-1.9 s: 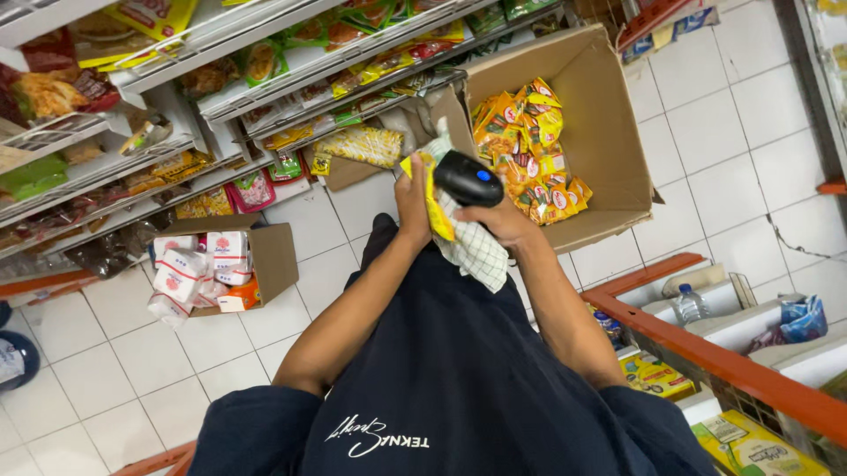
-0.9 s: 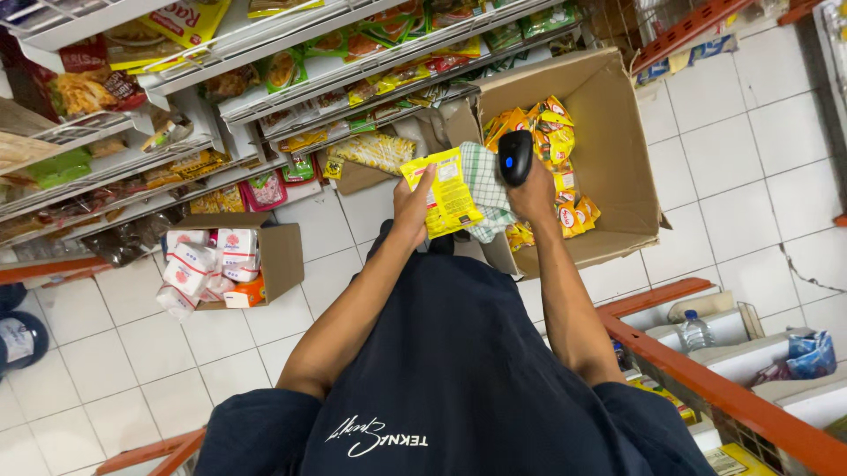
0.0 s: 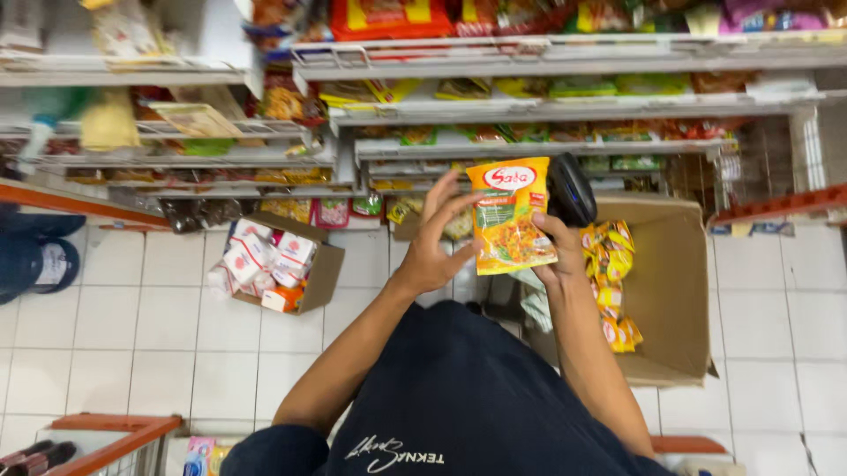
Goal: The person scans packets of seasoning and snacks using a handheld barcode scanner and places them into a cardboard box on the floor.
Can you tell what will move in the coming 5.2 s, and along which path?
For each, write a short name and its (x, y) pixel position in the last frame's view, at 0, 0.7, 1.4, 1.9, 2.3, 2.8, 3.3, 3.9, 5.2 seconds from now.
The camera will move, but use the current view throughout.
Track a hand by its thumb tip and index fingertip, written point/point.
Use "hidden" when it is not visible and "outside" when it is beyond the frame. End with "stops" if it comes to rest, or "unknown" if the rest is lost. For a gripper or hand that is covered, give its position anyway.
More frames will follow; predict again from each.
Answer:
black handheld barcode scanner: (572, 190) outside outside outside outside (560, 183) (574, 307) (536, 294) (614, 311)
yellow Sasa packet with green label: (511, 216) outside outside outside outside outside hidden hidden hidden
left hand: (483, 245)/(479, 200) outside outside outside outside (520, 171)/(530, 155) (552, 293)/(556, 287) (541, 295)/(535, 288) (568, 273)/(565, 270)
right hand: (535, 222)/(528, 196) outside outside outside outside (533, 170)/(567, 152) (557, 302)/(567, 307) (521, 294)/(531, 290) (589, 313)/(597, 289)

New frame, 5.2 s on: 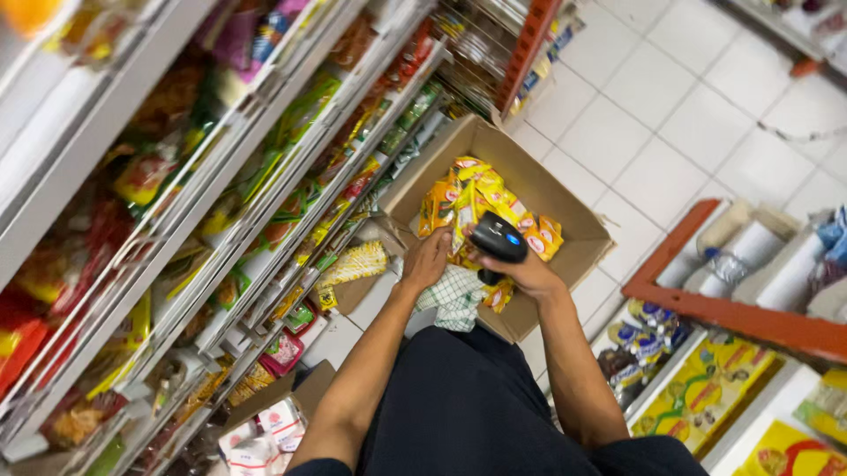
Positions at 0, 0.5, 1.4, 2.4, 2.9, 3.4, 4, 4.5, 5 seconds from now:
black handheld barcode scanner: (500, 238) (480, 227) (411, 225) (362, 309) (353, 326) (352, 310) (292, 291) (59, 336) outside
yellow Sasa packet with green label: (464, 219) (402, 231) (327, 262) (261, 314) (250, 318) (249, 325) (239, 358) outside outside
left hand: (451, 233)/(451, 226) (412, 250)/(397, 219) (358, 285)/(332, 270) (323, 324)/(273, 310) (312, 325)/(269, 312) (312, 334)/(270, 319) (260, 387)/(234, 378) outside outside
right hand: (484, 265)/(475, 232) (456, 256)/(455, 229) (385, 263)/(392, 237) (368, 343)/(370, 334) (361, 359)/(366, 347) (356, 343)/(353, 326) (289, 342)/(259, 302) (70, 394)/(49, 360) outside

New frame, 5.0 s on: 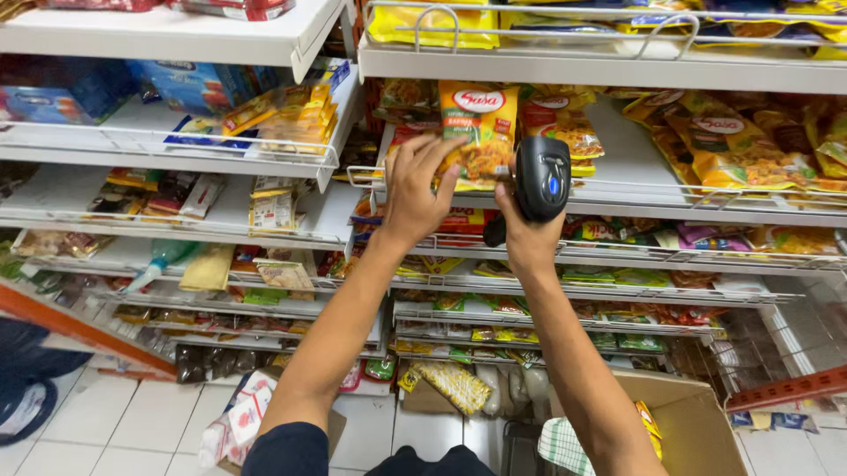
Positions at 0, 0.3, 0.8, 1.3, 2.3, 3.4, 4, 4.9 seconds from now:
black handheld barcode scanner: (543, 177) (519, 178) (525, 207) (617, 413) (549, 451) (565, 466) outside (593, 414)
yellow Sasa packet with green label: (478, 134) (474, 137) (492, 156) (492, 156) hidden hidden hidden hidden
yellow and red Sasa packet: hidden hidden hidden hidden hidden hidden (582, 463) (523, 396)
left hand: (459, 171)/(460, 140) (466, 166)/(461, 142) (492, 201)/(494, 179) (584, 396)/(586, 391) (572, 469)/(569, 456) (583, 458)/(570, 445) (587, 454)/(579, 446) (515, 389)/(522, 377)
right hand: (499, 189)/(518, 164) (491, 191)/(508, 178) (498, 214)/(528, 182) (592, 399)/(606, 398) (538, 457)/(541, 460) (553, 460)/(575, 460) outside (560, 412)/(571, 403)

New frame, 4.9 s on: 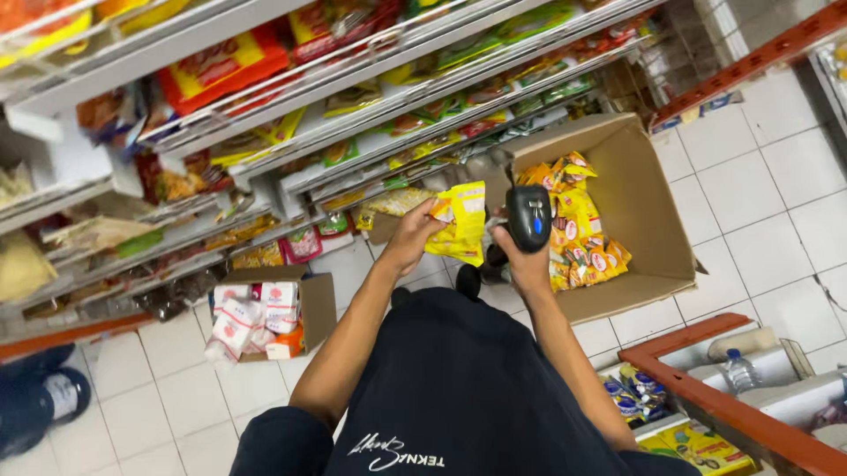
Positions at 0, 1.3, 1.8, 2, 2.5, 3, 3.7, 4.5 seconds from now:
black handheld barcode scanner: (529, 217) (442, 198) (429, 204) (426, 205) (397, 226) (383, 265) (492, 222) (515, 235)
green and white checkered cloth: (512, 259) (512, 259) (512, 259) (512, 259) (512, 259) (512, 259) (512, 259) (469, 236)
yellow and red Sasa packet: (457, 222) (385, 247) (378, 254) (374, 259) (341, 244) (335, 242) (441, 238) (437, 201)
left hand: (444, 221)/(450, 201) (391, 242)/(393, 224) (366, 233)/(375, 229) (364, 239)/(367, 232) (332, 230)/(336, 226) (323, 228)/(329, 227) (442, 238)/(449, 225) (436, 217)/(454, 207)
right hand: (493, 232)/(504, 214) (405, 225)/(418, 206) (397, 233)/(406, 215) (395, 232)/(403, 214) (382, 255)/(388, 241) (373, 296)/(383, 284) (461, 240)/(470, 226) (482, 256)/(500, 237)

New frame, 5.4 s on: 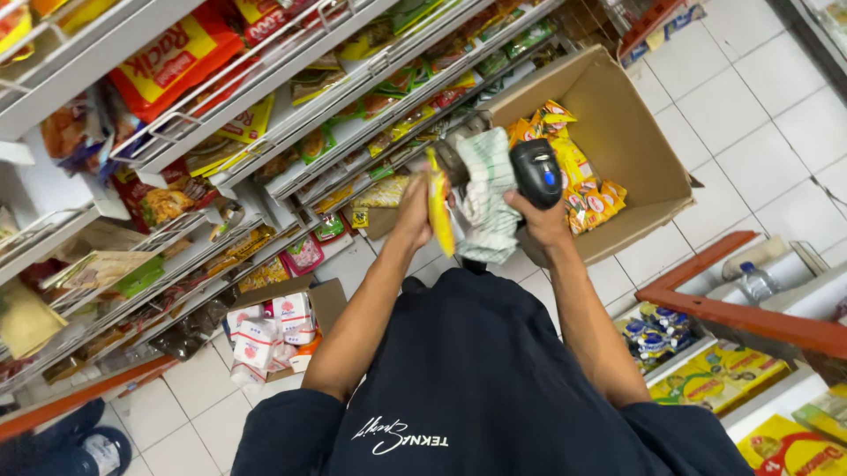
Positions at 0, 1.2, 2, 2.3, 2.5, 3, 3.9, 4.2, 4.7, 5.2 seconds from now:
black handheld barcode scanner: (536, 173) (531, 192) (451, 145) (409, 135) (345, 143) (79, 1) outside (213, 42) (550, 194) (538, 217)
green and white checkered cloth: (484, 194) (496, 186) (514, 218) stops
yellow and red Sasa packet: (439, 202) (467, 201) (406, 204) (360, 211) (277, 206) outside outside outside hidden hidden
left hand: (424, 166)/(447, 165) (436, 178)/(449, 176) (387, 203)/(386, 186) (340, 217)/(343, 206) (246, 207)/(267, 207) outside outside (59, 103)/(35, 87) (497, 194)/(499, 188) (516, 206)/(504, 212)
right hand: (506, 200)/(519, 177) (519, 210)/(534, 196) (428, 188)/(430, 158) (377, 179)/(379, 152) (320, 192)/(320, 160) (50, 81)/(56, 32) outside (184, 95)/(171, 52) (522, 197)/(530, 185) (522, 229)/(524, 226)

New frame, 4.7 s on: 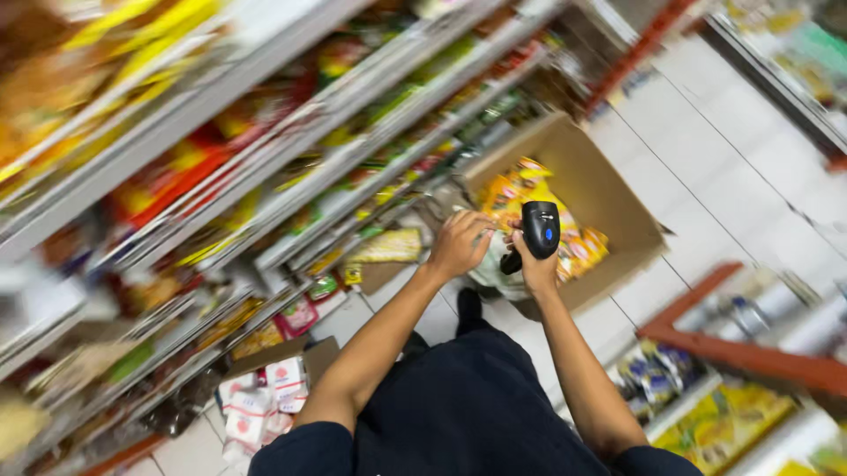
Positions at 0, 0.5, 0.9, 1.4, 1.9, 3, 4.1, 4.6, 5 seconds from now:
black handheld barcode scanner: (540, 229) (532, 247) (489, 234) (489, 204) (502, 197) (541, 235) (517, 195) (491, 179) (500, 180)
small yellow-orange Sasa sachet: hidden hidden hidden hidden hidden (501, 230) (415, 246) (427, 237) (439, 228)
small yellow-orange Sasa sachet: hidden hidden hidden hidden hidden (511, 249) (471, 219) (459, 196) (466, 190)
left hand: (492, 235)/(492, 229) (510, 241)/(499, 247) (504, 244)/(498, 221) (501, 242)/(497, 214) (506, 241)/(500, 221) (515, 235)/(500, 197) (416, 245)/(419, 237) (425, 238)/(429, 233) (438, 230)/(436, 223)
right hand: (515, 234)/(521, 222) (518, 259)/(520, 256) (481, 246)/(489, 235) (482, 218)/(503, 190) (495, 211)/(512, 185) (530, 250)/(529, 239) (498, 216)/(502, 196) (483, 196)/(489, 181) (487, 193)/(505, 181)

